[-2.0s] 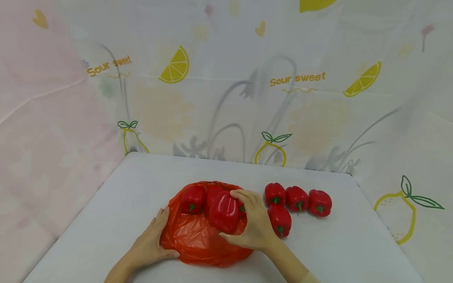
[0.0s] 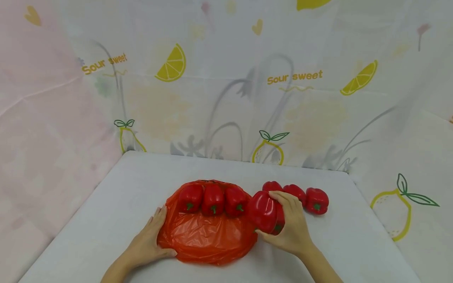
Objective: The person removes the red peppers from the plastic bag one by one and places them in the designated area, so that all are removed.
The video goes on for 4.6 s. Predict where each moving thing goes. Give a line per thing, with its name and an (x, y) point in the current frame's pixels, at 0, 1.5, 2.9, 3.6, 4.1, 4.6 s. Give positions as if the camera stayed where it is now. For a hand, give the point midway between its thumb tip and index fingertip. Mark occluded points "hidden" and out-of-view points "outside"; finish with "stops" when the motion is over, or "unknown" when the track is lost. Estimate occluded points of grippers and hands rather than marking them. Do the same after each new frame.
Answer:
red bell pepper: (263, 211) (286, 214) (307, 214) (303, 220) (300, 222) (299, 222)
right hand: (260, 213) (285, 214) (304, 213) (299, 221) stops

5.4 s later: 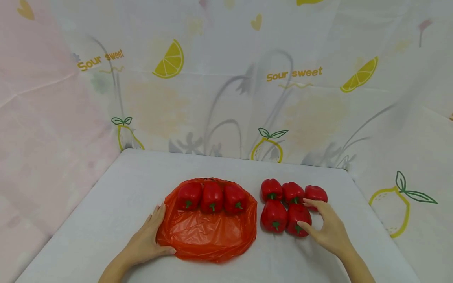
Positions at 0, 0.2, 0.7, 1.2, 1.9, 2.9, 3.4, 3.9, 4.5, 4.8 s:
right hand: (298, 214) (298, 214) (299, 215) (291, 213) (271, 206) (246, 203) (237, 201) (229, 197) (225, 190) (224, 188)

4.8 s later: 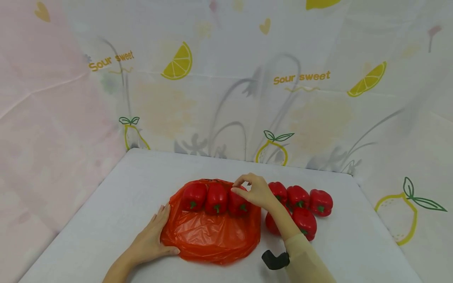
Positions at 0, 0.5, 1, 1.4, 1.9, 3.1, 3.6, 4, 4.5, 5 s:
red bell pepper: (239, 200) (239, 200) (238, 199) (238, 198) (238, 198) (238, 196) (239, 190) (239, 189) (242, 190) (251, 191)
right hand: (229, 190) (227, 193) (228, 197) (228, 198) (229, 197) (228, 198) (230, 191) (230, 190) (234, 190) (242, 191)

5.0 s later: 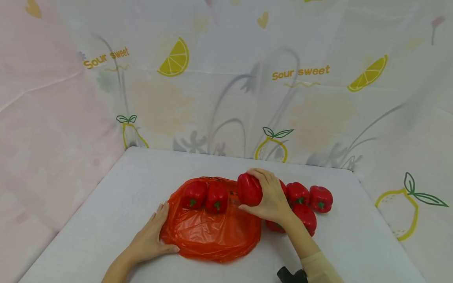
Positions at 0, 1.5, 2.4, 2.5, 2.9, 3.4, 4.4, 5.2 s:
red bell pepper: (249, 189) (277, 192) (293, 197) (294, 197) (300, 199) (307, 201) (333, 209) (332, 223)
right hand: (241, 189) (267, 192) (284, 196) (286, 197) (291, 198) (298, 200) (325, 209) (322, 222)

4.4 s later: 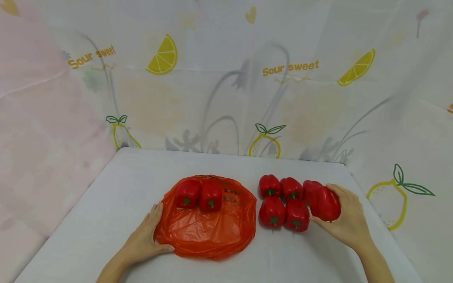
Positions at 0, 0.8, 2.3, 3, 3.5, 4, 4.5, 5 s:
red bell pepper: (325, 204) (324, 216) (322, 221) stops
right hand: (318, 203) (315, 216) (312, 214) (299, 211) (292, 208) (282, 204) (266, 202) (246, 200)

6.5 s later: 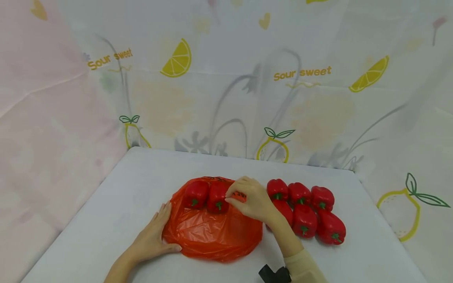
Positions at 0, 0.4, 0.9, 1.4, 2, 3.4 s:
right hand: (223, 200) (218, 196) (212, 191) stops

